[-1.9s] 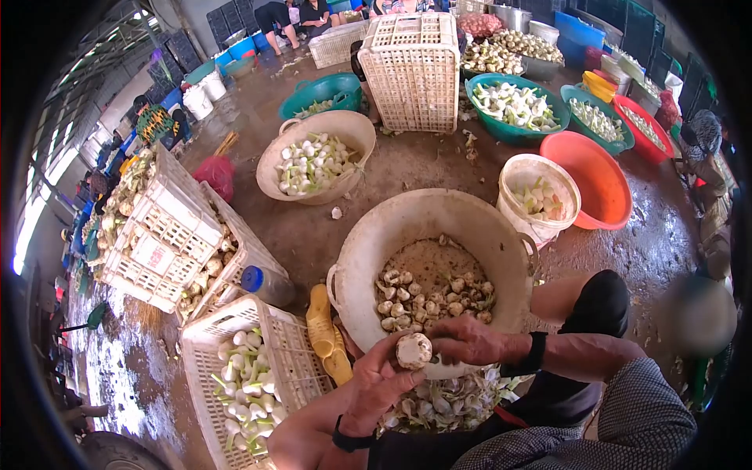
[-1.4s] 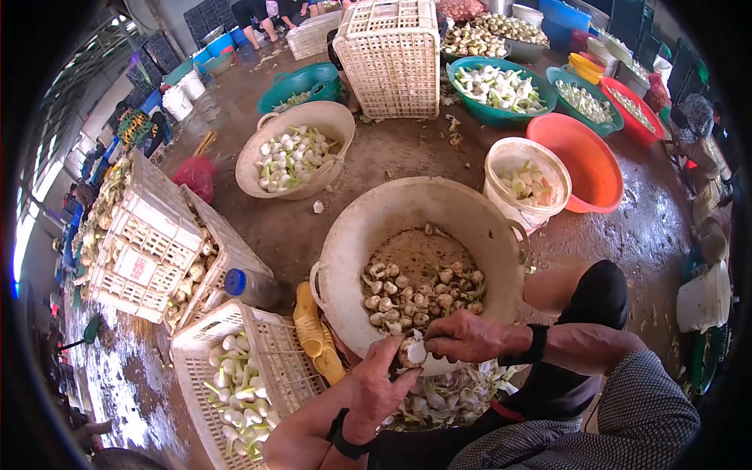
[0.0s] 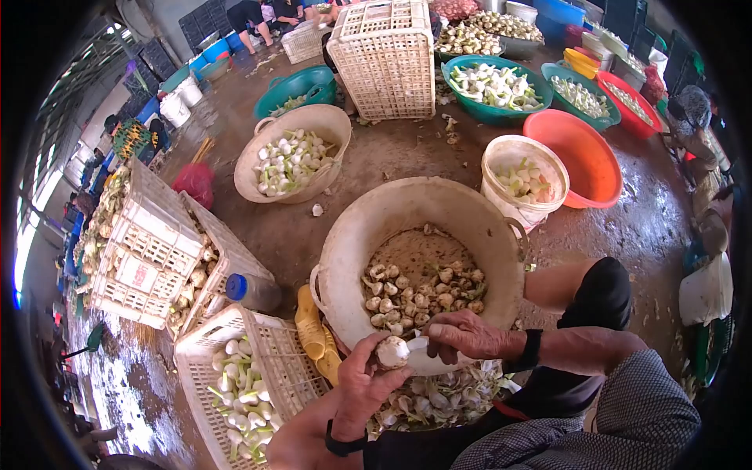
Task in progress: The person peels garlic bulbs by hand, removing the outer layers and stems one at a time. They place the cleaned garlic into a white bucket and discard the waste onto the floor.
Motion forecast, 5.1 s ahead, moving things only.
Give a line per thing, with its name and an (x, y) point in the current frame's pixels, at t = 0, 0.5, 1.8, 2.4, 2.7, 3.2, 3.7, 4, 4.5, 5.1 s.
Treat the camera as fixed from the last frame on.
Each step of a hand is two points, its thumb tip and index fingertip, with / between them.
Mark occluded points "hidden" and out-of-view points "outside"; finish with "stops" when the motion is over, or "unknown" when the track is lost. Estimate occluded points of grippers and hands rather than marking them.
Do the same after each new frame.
garlic bulb with pale green stem: (392, 352) (371, 357) (411, 366) (391, 364) (394, 357) (395, 358) (402, 361) (407, 366) (400, 375) (379, 373)
left hand: (409, 371)/(387, 335) (388, 379)/(373, 334) (415, 372)/(410, 337) (408, 381)/(397, 343) (408, 373)/(399, 338) (410, 369)/(399, 340) (416, 375)/(404, 340) (418, 376)/(419, 346) (410, 386)/(416, 352) (388, 388)/(384, 342)
right hand: (432, 333)/(429, 344) (454, 387)/(464, 378) (445, 330)/(448, 322) (439, 358)/(445, 371) (441, 361)/(438, 371) (437, 363)/(441, 373) (439, 357)/(440, 374) (435, 368)/(434, 368) (435, 360)/(442, 374) (461, 386)/(461, 378)

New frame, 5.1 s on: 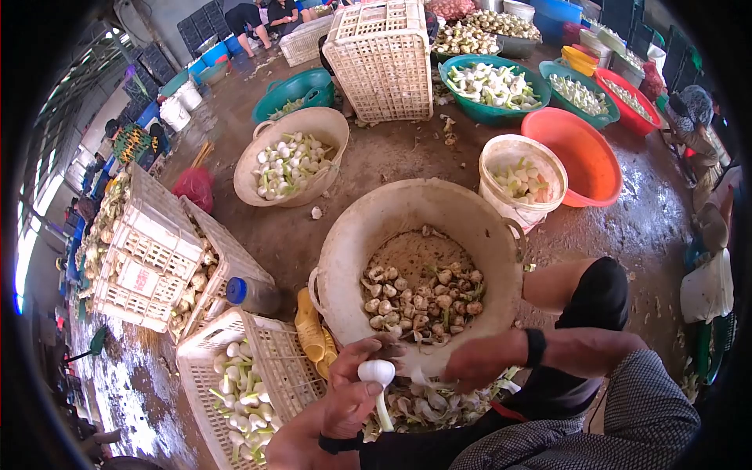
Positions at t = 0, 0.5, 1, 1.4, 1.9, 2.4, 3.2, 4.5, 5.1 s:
garlic bulb with pale green stem: (377, 375) (392, 358) (412, 298) (466, 231) (513, 165) stops
garlic bulb with green stem: hidden hidden hidden hidden hidden hidden (393, 370) (403, 356) (385, 358)
left hand: (382, 390)/(378, 345) (397, 363)/(394, 336) (387, 362)/(381, 342) (406, 372)/(402, 351) (364, 370)/(366, 350) (356, 367)/(359, 348) (395, 375)/(400, 347) (408, 369)/(393, 342) (396, 378)/(374, 337)
right hand: (457, 388)/(458, 380) (417, 372)/(422, 394) (437, 321)/(433, 334) (481, 229)/(472, 244) (443, 274)/(447, 285) (446, 307)/(446, 303) (412, 377)/(382, 362) (421, 356)/(423, 351) (449, 386)/(452, 378)

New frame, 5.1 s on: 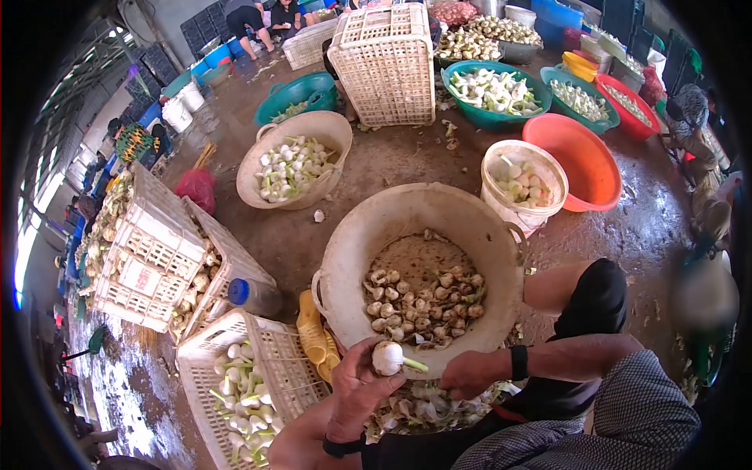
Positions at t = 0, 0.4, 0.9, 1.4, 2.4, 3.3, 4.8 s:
garlic bulb with green stem: (390, 358) (385, 357) (386, 358) (405, 360) (390, 359) (401, 370) (397, 353)
left hand: (401, 377)/(379, 337) (389, 378)/(378, 337) (384, 378)/(384, 334) (405, 371)/(408, 348) (395, 377)/(387, 341) (401, 381)/(402, 347) (401, 370)/(390, 337)
right hand: (452, 388)/(454, 379) (425, 364)/(427, 368) (432, 366)/(435, 383) (431, 344)/(431, 340) (424, 354)/(424, 371) (427, 356)/(430, 368) (426, 354)/(421, 349)

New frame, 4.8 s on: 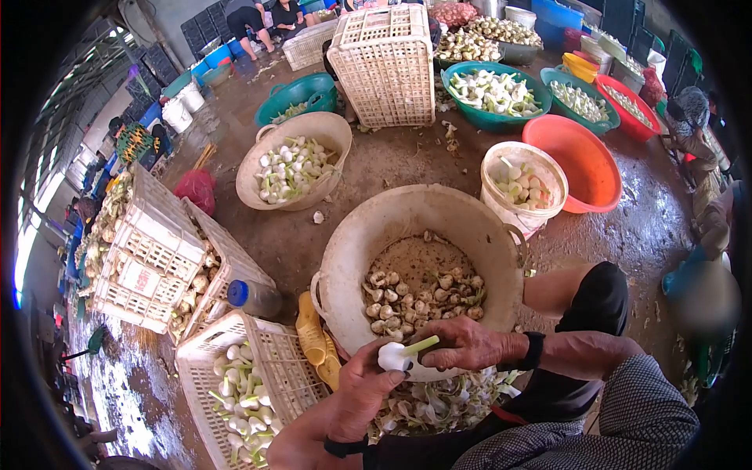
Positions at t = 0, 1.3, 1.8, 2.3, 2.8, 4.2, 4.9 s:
garlic bulb with green stem: (396, 356) (217, 369) hidden hidden hidden hidden hidden
unpeeled brownish garlic bulb: hidden hidden hidden hidden hidden (403, 342) (406, 359)
left hand: (399, 373)/(389, 340) (208, 396)/(226, 339) (241, 391)/(278, 354) (284, 375)/(320, 349) (332, 376)/(351, 350) (390, 368)/(380, 344) (407, 376)/(397, 348)
right hand: (424, 357)/(420, 352) (436, 337)/(439, 347) (432, 330)/(438, 334) (415, 350)/(421, 346) (436, 371)/(437, 365) (427, 318)/(420, 325) (423, 362)/(427, 365)

